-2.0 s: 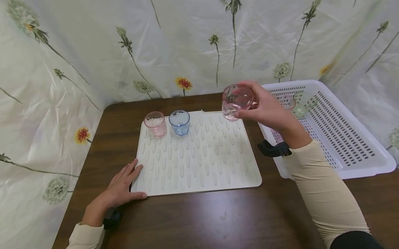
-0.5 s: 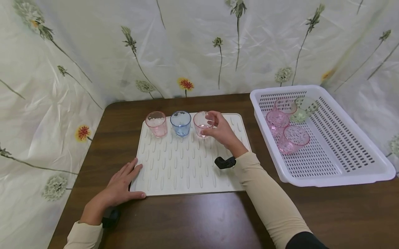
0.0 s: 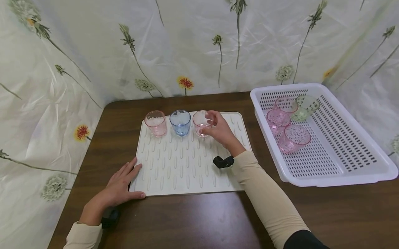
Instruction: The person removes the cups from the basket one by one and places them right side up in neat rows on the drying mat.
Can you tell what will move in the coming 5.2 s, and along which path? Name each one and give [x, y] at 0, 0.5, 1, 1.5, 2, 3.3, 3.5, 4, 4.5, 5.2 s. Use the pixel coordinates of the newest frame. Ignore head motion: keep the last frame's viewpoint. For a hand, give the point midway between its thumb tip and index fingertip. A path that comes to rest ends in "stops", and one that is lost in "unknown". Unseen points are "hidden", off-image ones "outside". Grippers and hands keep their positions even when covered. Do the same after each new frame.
right hand: [211, 121] [210, 121] [211, 121] [218, 115] [238, 117] [306, 115] [303, 119] [303, 123] [299, 131] [298, 137]

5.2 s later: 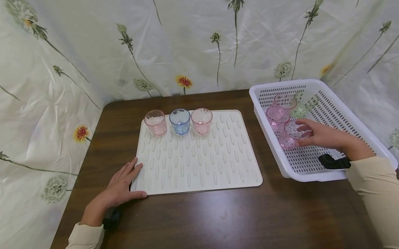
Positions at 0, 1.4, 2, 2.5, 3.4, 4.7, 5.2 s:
pink transparent cup: [294, 134] [308, 109] [305, 104] [274, 107] [228, 110] [225, 118] [226, 118]
right hand: [298, 134] [312, 106] [309, 101] [277, 104] [233, 107] [232, 115] [231, 115]

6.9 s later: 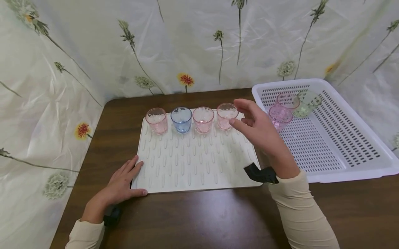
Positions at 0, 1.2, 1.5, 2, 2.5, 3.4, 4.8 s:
right hand: [240, 112] [334, 118] [323, 109] [305, 111] [293, 116] [286, 117] [281, 123]

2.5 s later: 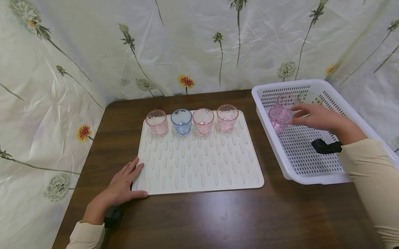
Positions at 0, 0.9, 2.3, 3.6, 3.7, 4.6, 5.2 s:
pink transparent cup: [280, 119] [280, 119] [283, 124] [295, 92] [290, 94] [234, 105] [211, 121]
right hand: [293, 117] [287, 118] [282, 124] [296, 92] [291, 93] [237, 105] [217, 120]

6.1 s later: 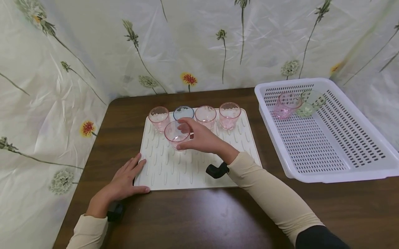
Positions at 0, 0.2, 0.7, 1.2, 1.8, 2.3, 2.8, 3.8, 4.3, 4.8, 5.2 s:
pink transparent cup: [178, 136] [174, 136] [171, 140] stops
right hand: [185, 134] [181, 134] [179, 139] [178, 140] [178, 140] [182, 140] [198, 138] [231, 124] [271, 106] [296, 94] [300, 93]

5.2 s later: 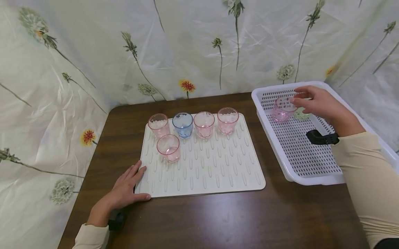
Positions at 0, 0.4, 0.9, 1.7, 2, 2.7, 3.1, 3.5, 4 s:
pink transparent cup: [284, 109] [284, 109] [284, 110] [275, 111] [271, 109] [272, 108] [274, 107] [276, 106] [289, 96]
right hand: [296, 96] [296, 102] [294, 106] [281, 108] [275, 106] [275, 107] [278, 105] [281, 102] [293, 90]

